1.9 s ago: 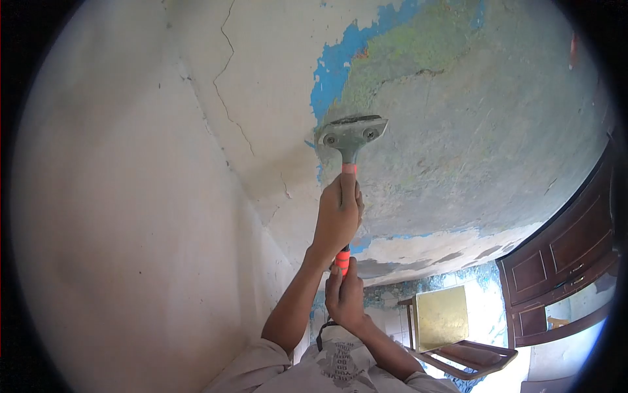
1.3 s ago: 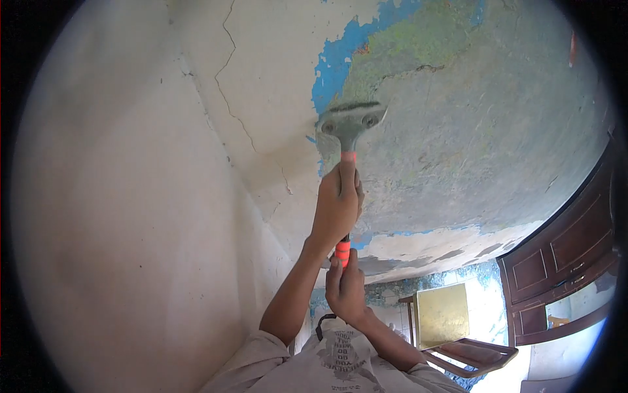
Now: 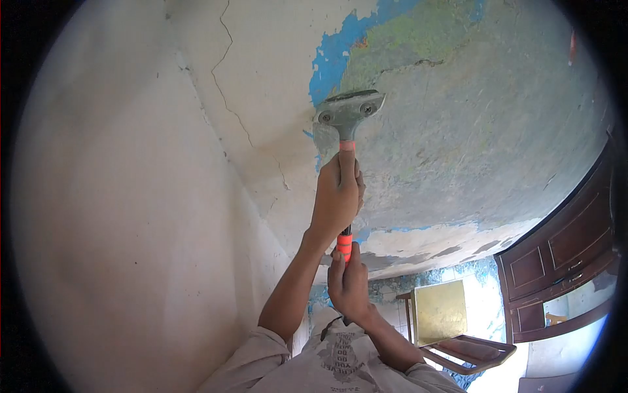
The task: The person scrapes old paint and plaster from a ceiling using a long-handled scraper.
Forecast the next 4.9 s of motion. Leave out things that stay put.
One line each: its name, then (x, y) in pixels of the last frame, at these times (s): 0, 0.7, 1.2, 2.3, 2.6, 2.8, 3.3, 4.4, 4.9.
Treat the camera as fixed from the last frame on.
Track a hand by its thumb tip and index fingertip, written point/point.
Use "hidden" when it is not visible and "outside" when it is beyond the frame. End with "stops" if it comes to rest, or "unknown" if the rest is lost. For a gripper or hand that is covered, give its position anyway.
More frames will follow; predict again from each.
metal scraper with orange and black handle: (346, 146) (348, 144) (344, 157) (343, 160) (342, 152) (346, 145) (349, 135) (357, 115) (371, 146)
left hand: (346, 143)/(353, 180) (346, 140)/(354, 177) (344, 148)/(352, 183) (342, 155)/(350, 189) (341, 149)/(351, 182) (347, 142)/(355, 177) (348, 131)/(356, 167) (358, 111)/(369, 148) (368, 164)/(384, 187)
right hand: (334, 256)/(340, 254) (335, 252)/(340, 249) (335, 256)/(342, 255) (340, 257)/(345, 254) (339, 255)/(346, 252) (342, 254)/(347, 250) (340, 247)/(345, 244) (349, 237)/(352, 237) (368, 261)/(361, 253)

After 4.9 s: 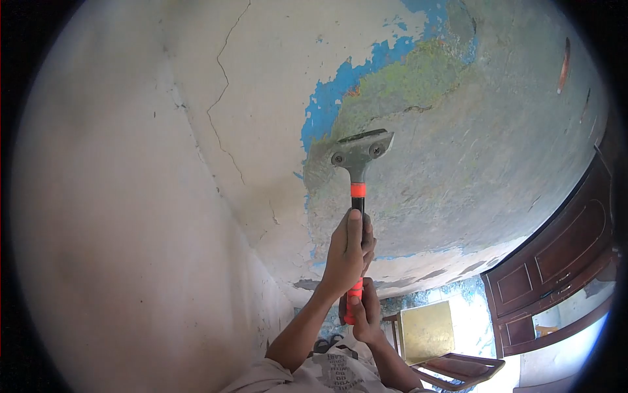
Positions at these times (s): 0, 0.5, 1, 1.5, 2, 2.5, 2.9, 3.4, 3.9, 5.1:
metal scraper with orange and black handle: (358, 191) (328, 207) (355, 200) (362, 191) (358, 199) (361, 184) (361, 193) (361, 189) (357, 200) (360, 185)
left hand: (355, 211)/(369, 230) (328, 220)/(352, 229) (358, 211)/(375, 215) (364, 200)/(374, 223) (363, 209)/(368, 230) (364, 198)/(370, 220) (364, 202)/(372, 225) (365, 198)/(373, 221) (362, 207)/(368, 230) (363, 199)/(374, 214)
right hand: (353, 295)/(347, 287) (355, 297)/(369, 279) (365, 294)/(374, 263) (362, 298)/(375, 265) (359, 302)/(371, 268) (363, 299)/(368, 264) (360, 303)/(371, 270) (365, 302)/(374, 268) (356, 306)/(367, 273) (360, 297)/(367, 265)

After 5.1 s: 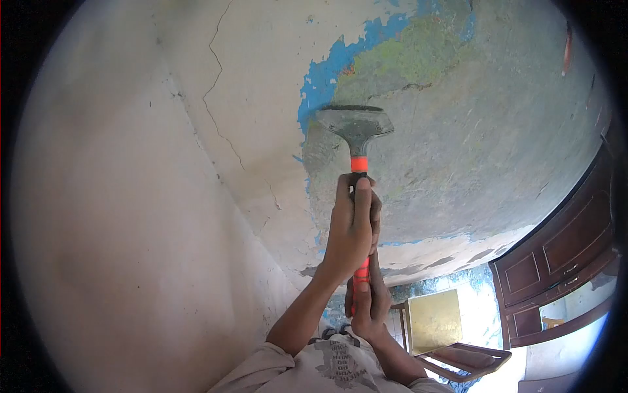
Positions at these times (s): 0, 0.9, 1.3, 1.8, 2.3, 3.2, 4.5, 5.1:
metal scraper with orange and black handle: (359, 165) (345, 172) (348, 169) (348, 173) (349, 162) (345, 163) (346, 156) (344, 165)
left hand: (362, 179)/(374, 195) (348, 188)/(361, 189) (351, 186)/(362, 198) (352, 188)/(361, 203) (353, 177)/(363, 192) (350, 176)/(359, 194) (349, 171)/(358, 187) (348, 178)/(356, 196)
right hand: (361, 282)/(370, 249) (345, 276)/(355, 245) (341, 281)/(355, 250) (345, 281)/(358, 250) (347, 278)/(360, 246) (343, 277)/(355, 248) (344, 271)/(354, 244) (344, 277)/(355, 247)

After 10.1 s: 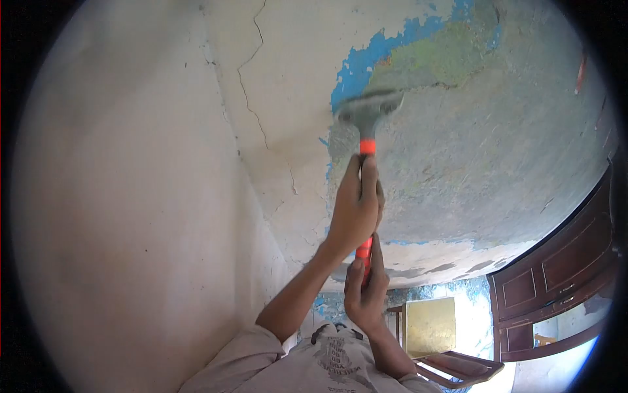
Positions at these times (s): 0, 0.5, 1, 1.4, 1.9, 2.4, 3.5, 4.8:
metal scraper with orange and black handle: (367, 147) (366, 144) (370, 152) (369, 146) (371, 154) (379, 146) (367, 161) (365, 160)
left hand: (375, 160)/(378, 179) (372, 156)/(376, 176) (375, 159)/(377, 181) (375, 158)/(377, 179) (376, 167)/(379, 186) (385, 156)/(386, 177) (371, 175)/(380, 189) unknown

